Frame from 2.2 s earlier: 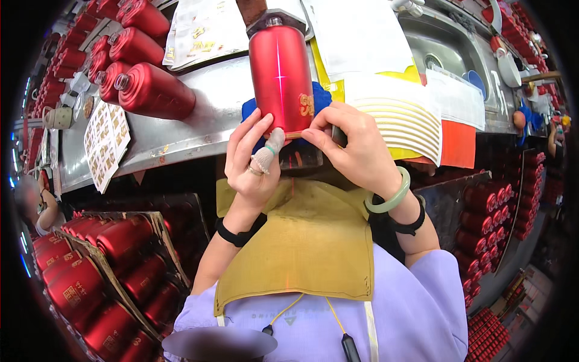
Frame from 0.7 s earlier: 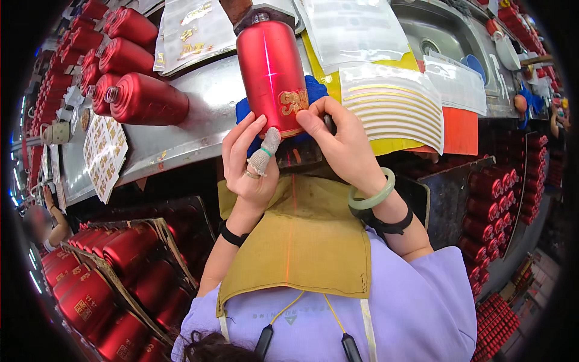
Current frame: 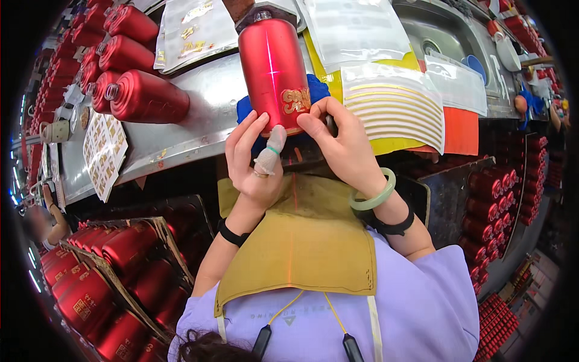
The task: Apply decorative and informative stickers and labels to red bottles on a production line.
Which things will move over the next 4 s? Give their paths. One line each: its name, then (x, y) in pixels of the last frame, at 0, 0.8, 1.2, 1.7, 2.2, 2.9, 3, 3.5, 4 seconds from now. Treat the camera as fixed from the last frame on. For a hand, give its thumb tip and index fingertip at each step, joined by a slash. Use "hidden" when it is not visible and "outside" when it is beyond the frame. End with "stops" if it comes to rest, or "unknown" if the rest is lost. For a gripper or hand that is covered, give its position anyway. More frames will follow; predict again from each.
dark rubber squeegee: (330, 125) (333, 125) (332, 124) (330, 131) (326, 130) (342, 124) (330, 127) (347, 112) (451, 88)
left hand: (271, 135)/(276, 123) (274, 142)/(272, 126) (275, 142)/(272, 126) (286, 143)/(272, 123) (285, 139)/(265, 109) (272, 132)/(247, 103) (278, 131)/(248, 97) (277, 126)/(249, 87) (287, 125)/(267, 77)
right hand: (297, 120)/(312, 124) (296, 124)/(312, 122) (293, 124)/(313, 118) (316, 116)/(319, 112) (322, 123)/(326, 108) (336, 104)/(340, 101) (326, 108)/(331, 105) (354, 97)/(351, 91) (444, 87)/(445, 79)

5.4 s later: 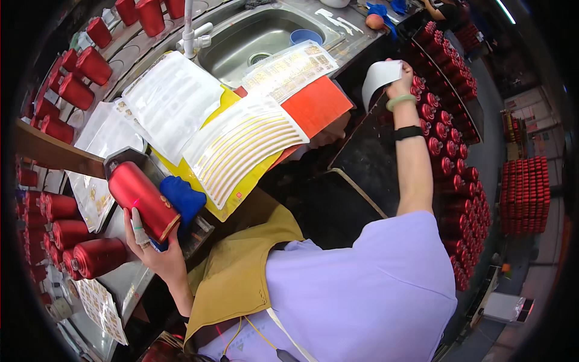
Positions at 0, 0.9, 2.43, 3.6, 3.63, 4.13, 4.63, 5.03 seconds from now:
dark rubber squeegee: hidden hidden hidden (146, 161) (146, 161) (146, 162) (158, 195) (171, 220)
left hand: (168, 225)/(133, 211) (173, 227)/(136, 210) (142, 201)/(129, 190) (143, 204)/(129, 191) (143, 204)/(129, 191) (143, 205)/(129, 190) (135, 206)/(128, 191) (133, 207)/(128, 195)
right hand: (386, 58)/(393, 59) (258, 76)/(254, 62) (124, 174)/(117, 170) (127, 189)/(136, 166) (127, 189)/(136, 167) (126, 186)/(136, 167) (150, 188)/(142, 180) (161, 212)/(156, 204)

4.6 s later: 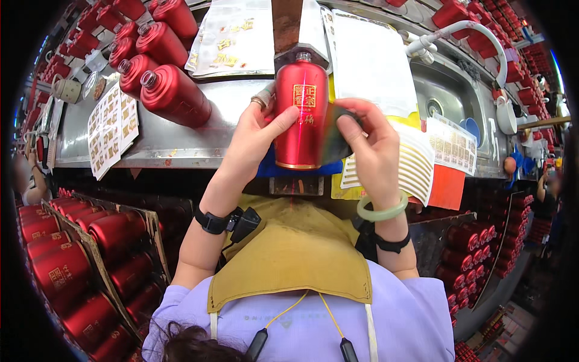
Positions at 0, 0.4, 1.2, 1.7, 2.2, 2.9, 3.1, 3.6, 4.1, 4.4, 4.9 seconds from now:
dark rubber squeegee: (337, 132) (315, 157) (314, 157) (356, 116) (338, 99) (339, 110) (328, 142) (313, 158) (312, 158) (337, 133) (340, 98)
left hand: (296, 109)/(289, 85) (293, 107)/(285, 87) (291, 108)/(283, 88) (280, 106)/(271, 86) (303, 119)/(283, 83) (287, 107)/(284, 89) (296, 115)/(283, 86) (295, 114)/(282, 86) (294, 115)/(281, 86) (281, 105)/(279, 85) (307, 120)/(283, 81)
right hand: (339, 120)/(337, 105) (315, 143)/(316, 130) (314, 142)/(315, 130) (359, 92)/(350, 84) (305, 92)/(321, 93) (338, 90)/(334, 85) (330, 124)/(331, 114) (313, 143)/(314, 130) (313, 142)/(314, 130) (343, 116)/(338, 105) (309, 91)/(322, 91)

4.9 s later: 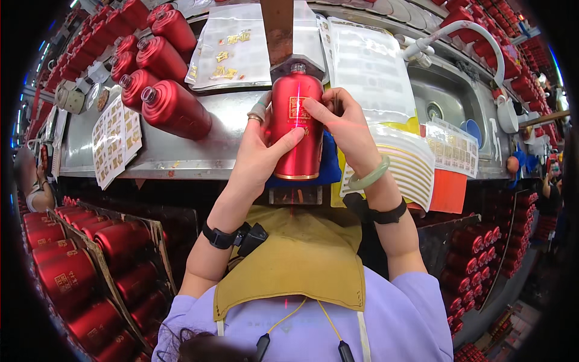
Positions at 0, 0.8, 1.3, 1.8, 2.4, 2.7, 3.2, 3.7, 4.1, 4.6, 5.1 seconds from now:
red bottle with gold decoration: (297, 125) (295, 122) (298, 126) (298, 126) (295, 124) (300, 127) (392, 209) (456, 263) (461, 252) hidden hidden
dark rubber squeegee: (336, 108) (281, 70) (299, 108) (303, 88) (308, 67) (359, 56) (428, 227) (424, 209) (422, 197) (418, 183) (333, 145)
gold square character label: (299, 112) (300, 110) (300, 112) (300, 112) (300, 112) (287, 117) hidden hidden hidden hidden hidden
red bottle: (175, 110) (175, 110) (175, 110) (175, 110) (175, 110) (175, 110) (175, 110) (182, 110) (172, 106) (219, 126) (301, 134)
left hand: (303, 131)/(279, 93) (304, 130)/(275, 94) (217, 123)/(235, 106) (213, 120)/(233, 104) (227, 110)/(261, 103) (312, 119)/(300, 110) (353, 231)/(383, 159) (174, 77)/(138, 73) (180, 97)/(144, 95) (217, 125)/(195, 103) (297, 106)/(292, 100)
right hand: (304, 102)/(318, 101) (307, 80)/(293, 64) (319, 123)/(304, 116) (288, 160)/(273, 154) (325, 71)/(318, 62) (322, 51)/(339, 34) (417, 216)/(422, 208) (465, 250)/(464, 250) (465, 244)/(465, 247) (400, 172)/(409, 158) (308, 139)/(333, 102)

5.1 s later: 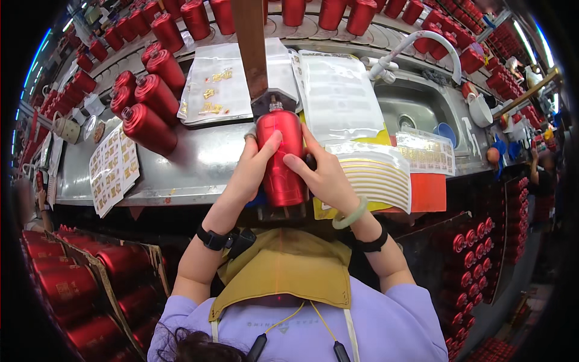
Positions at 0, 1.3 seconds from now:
left hand: (274, 131)/(271, 127) (289, 163)/(265, 131)
right hand: (286, 158)/(306, 125) (333, 118)/(336, 115)

